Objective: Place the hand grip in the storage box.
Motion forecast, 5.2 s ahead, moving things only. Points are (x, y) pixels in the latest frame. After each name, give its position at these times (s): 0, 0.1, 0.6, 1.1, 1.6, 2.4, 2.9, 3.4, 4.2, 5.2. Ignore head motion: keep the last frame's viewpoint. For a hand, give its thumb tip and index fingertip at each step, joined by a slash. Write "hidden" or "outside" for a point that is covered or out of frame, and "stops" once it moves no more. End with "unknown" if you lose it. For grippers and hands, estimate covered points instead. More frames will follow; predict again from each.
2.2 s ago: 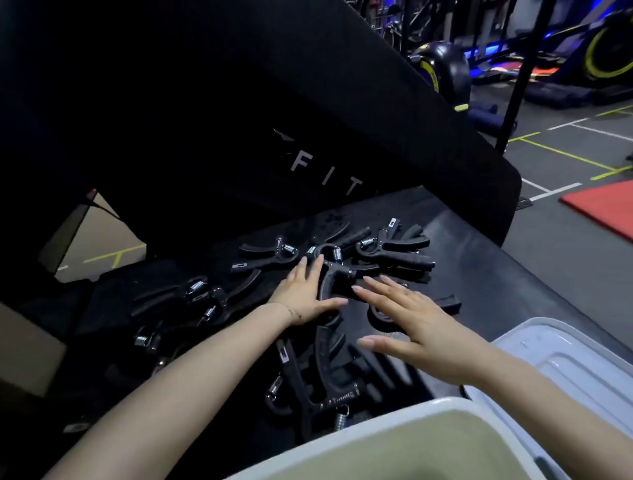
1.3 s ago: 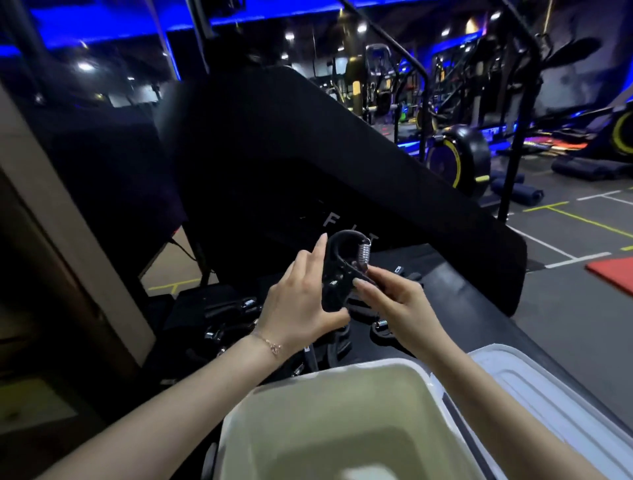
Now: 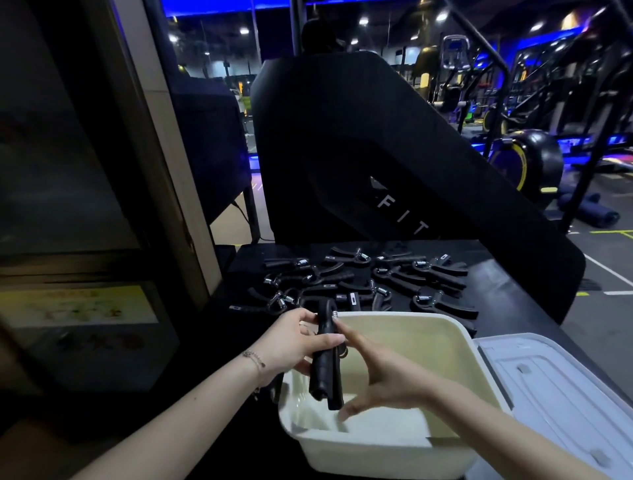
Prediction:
black hand grip: (326, 351) (323, 361) (331, 361) (325, 375) (315, 395) (315, 399) (313, 399) (309, 393) stops
black hand grip: (262, 302) (262, 302) (262, 302) (262, 302) (262, 302) (267, 300) (269, 302) (268, 252) (322, 247) (364, 300)
left hand: (346, 336)/(333, 320) (343, 348)/(330, 332) (354, 363)/(326, 329) (298, 306)/(295, 296) (267, 317)/(258, 284) (280, 318)/(275, 291) (285, 320)/(283, 297) (286, 258)/(283, 246) (335, 259)/(317, 221) (349, 270)/(344, 268)
right hand: (338, 412)/(332, 313) (335, 412)/(326, 326) (325, 329)/(327, 295) (321, 345)/(323, 330) (308, 370)/(312, 355) (306, 371)/(312, 350) (303, 368)/(312, 350) (301, 370)/(312, 355) (353, 276)/(329, 296) (360, 272)/(355, 264)

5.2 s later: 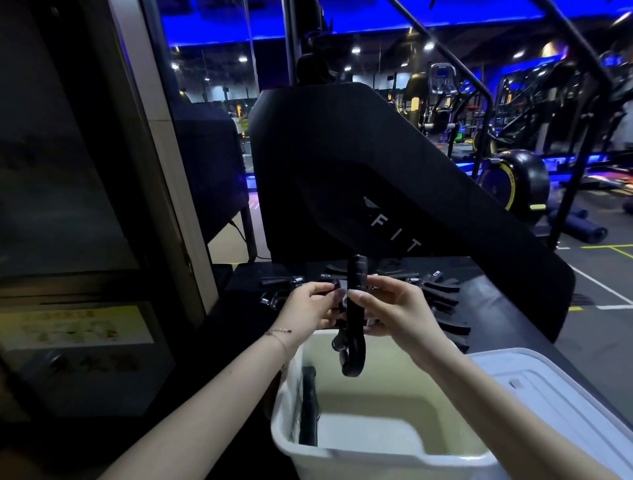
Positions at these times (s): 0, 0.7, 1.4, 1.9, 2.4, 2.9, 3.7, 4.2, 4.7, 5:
black hand grip: (353, 317) (338, 360) (324, 407) (320, 408) (320, 409) (319, 415) (319, 408) stops
black hand grip: (306, 313) (306, 313) (306, 313) (306, 313) (312, 313) (301, 328) (318, 267) (363, 333) (354, 336) (343, 365)
left hand: (342, 288)/(337, 286) (326, 347)/(346, 348) (290, 318)/(297, 306) (309, 329)/(308, 304) (318, 322)/(315, 301) (308, 340)/(294, 322) (326, 286)/(315, 239) (359, 331)/(369, 302) (348, 309)/(349, 277) (360, 320)/(360, 288)
right hand: (350, 291)/(346, 282) (333, 354)/(329, 343) (321, 402)/(334, 405) (317, 405)/(325, 402) (316, 409)/(323, 397) (315, 408)/(316, 413) (345, 321)/(337, 342) (358, 315)/(340, 298) (350, 352)/(348, 301) (336, 394)/(342, 323)

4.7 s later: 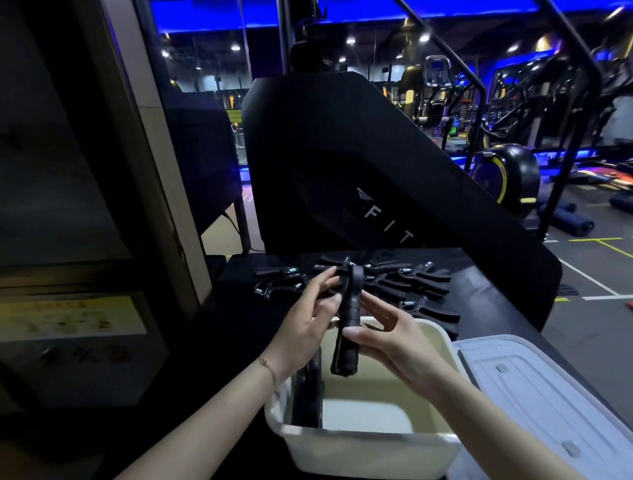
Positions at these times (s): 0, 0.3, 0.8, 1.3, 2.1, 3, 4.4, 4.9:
black hand grip: (348, 319) (337, 347) (339, 373) (338, 388) (326, 389) (327, 389) (328, 361) (330, 386)
black hand grip: (341, 307) (341, 307) (341, 307) (341, 307) (341, 307) (341, 307) (323, 296) (318, 247)
left hand: (342, 293)/(343, 263) (354, 304)/(354, 274) (355, 337)/(347, 316) (317, 306)/(312, 284) (330, 304)/(337, 276) (355, 340)/(374, 309) (332, 326)/(325, 292) (334, 281)/(318, 235)
right hand: (344, 335)/(342, 286) (330, 376)/(336, 307) (334, 390)/(339, 396) (336, 401)/(342, 404) (321, 401)/(326, 405) (320, 404)/(322, 410) (317, 375)/(333, 384) (323, 381)/(333, 395)

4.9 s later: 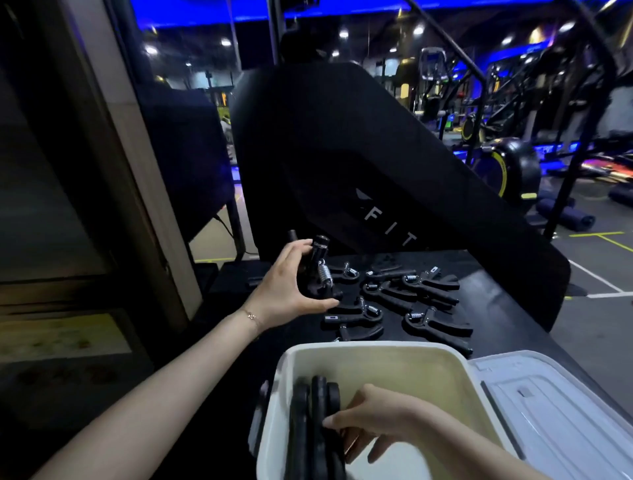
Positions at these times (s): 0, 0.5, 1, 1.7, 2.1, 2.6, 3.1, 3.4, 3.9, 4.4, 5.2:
black hand grip: (316, 265) (341, 308) (351, 312) (384, 314) (390, 355) (387, 404) (360, 445) (351, 444) (347, 435) (348, 421) (349, 403)
left hand: (336, 301)/(316, 247) (367, 329)/(347, 292) (363, 297)/(360, 291) (343, 317)/(353, 305) (373, 326)/(368, 294) (388, 377)/(364, 342) (344, 378)/(341, 347) (328, 366)/(333, 345) (328, 333)/(335, 320) (350, 319)/(347, 285) (355, 323)/(362, 301)
right hand: (325, 423)/(338, 439) (327, 442)/(335, 448) (366, 334)/(356, 358) (406, 276)/(399, 277) (387, 288)/(397, 283) (362, 360)/(363, 356) (339, 411)/(355, 423) (334, 424)/(350, 432) (330, 419)/(349, 430) (331, 421)/(351, 431) (336, 389)/(356, 405)

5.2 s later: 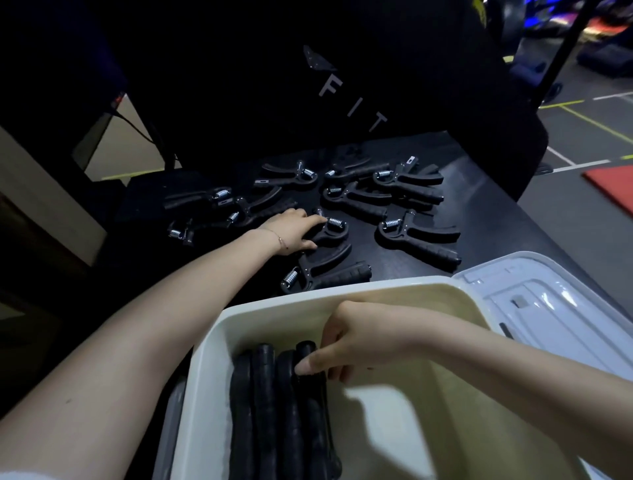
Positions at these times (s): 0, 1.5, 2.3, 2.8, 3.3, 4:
black hand grip: (314, 410) (307, 378) stops
black hand grip: (321, 230) (345, 245) (367, 347) (349, 385) (333, 385) (334, 407)
left hand: (316, 243)/(325, 213) (366, 241)/(346, 222) (406, 357)/(355, 271) (375, 369)/(362, 327) (359, 380)/(344, 337) (367, 416)/(365, 374)
right hand: (294, 366)/(325, 373) (339, 395)/(367, 203) outside/(353, 391) outside/(340, 433) outside/(326, 440) (386, 334)/(367, 324)

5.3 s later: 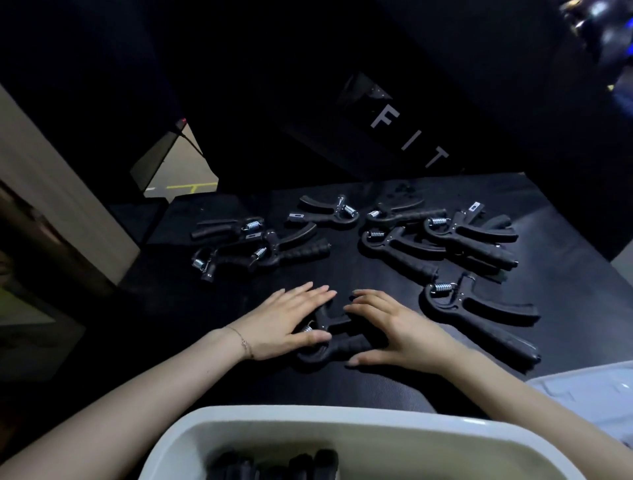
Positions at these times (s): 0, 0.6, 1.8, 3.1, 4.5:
black hand grip: (334, 335) (405, 250) hidden outside outside
left hand: (328, 335)/(337, 290) (346, 301)/(352, 213) outside outside outside
right hand: (347, 358)/(344, 304) (407, 293)/(426, 209) outside outside outside

